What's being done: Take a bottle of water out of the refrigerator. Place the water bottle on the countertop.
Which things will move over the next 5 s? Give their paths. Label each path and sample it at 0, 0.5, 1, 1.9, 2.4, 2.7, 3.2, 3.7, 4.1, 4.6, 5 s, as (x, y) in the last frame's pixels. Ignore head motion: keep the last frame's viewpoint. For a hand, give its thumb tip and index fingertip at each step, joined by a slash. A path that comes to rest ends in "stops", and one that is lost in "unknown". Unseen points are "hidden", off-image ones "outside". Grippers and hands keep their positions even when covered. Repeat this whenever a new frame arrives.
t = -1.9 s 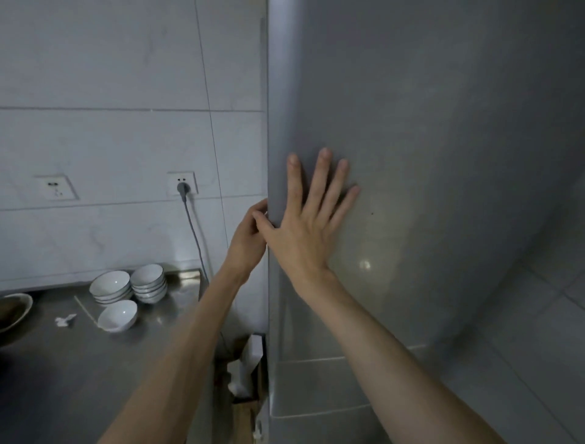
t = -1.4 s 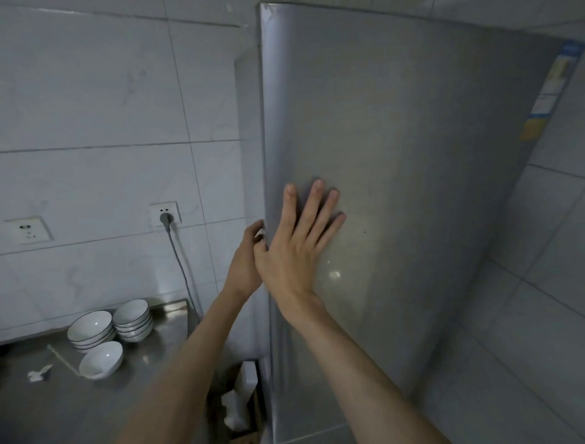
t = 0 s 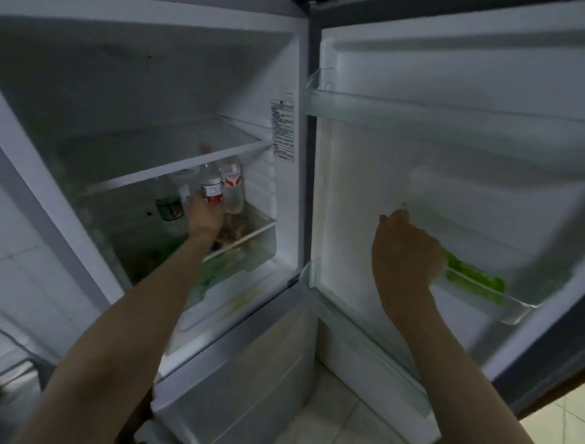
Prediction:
grey upper refrigerator door: (439, 201) (434, 194) (423, 197) (335, 299) hidden hidden hidden hidden hidden hidden hidden
clear water bottle with white and green cap: (170, 207) (170, 208) (170, 208) (128, 426) outside hidden hidden hidden hidden hidden hidden
right hand: (396, 230)/(398, 236) (405, 233)/(398, 248) (412, 233)/(404, 245) (291, 438)/(295, 426) outside outside unknown

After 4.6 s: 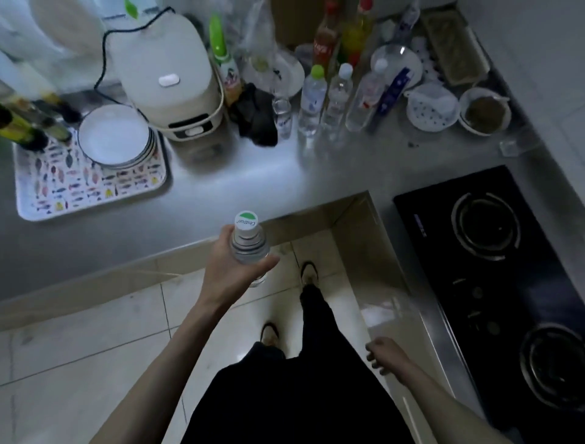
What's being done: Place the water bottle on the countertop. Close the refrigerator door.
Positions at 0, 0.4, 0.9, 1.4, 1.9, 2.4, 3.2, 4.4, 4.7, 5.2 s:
clear water bottle with white and green cap: (250, 246) (274, 162) (280, 111) (292, 106) (291, 111) (291, 111) hidden hidden hidden hidden
left hand: (277, 262)/(252, 239) (299, 167)/(273, 151) (295, 117)/(277, 104) (304, 114)/(289, 97) (279, 150)/(272, 149) (297, 231)/(291, 231) (362, 412)/(353, 405) outside outside unknown
right hand: (372, 353)/(371, 356) (360, 217)/(360, 222) (346, 201)/(347, 203) (339, 222)/(338, 222) (343, 230)/(342, 230) (336, 311)/(331, 310) outside outside outside unknown

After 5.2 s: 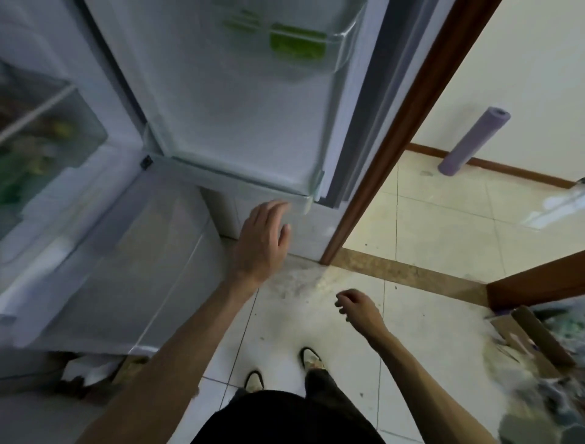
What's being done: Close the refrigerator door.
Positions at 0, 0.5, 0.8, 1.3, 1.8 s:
grey upper refrigerator door: (256, 73) (260, 32) (230, 51) outside outside
left hand: (284, 223)/(282, 204) (283, 221)/(280, 223) (217, 258)/(221, 255) outside outside
right hand: (341, 294)/(336, 297) (361, 110)/(418, 56) (302, 168)/(340, 101) outside outside

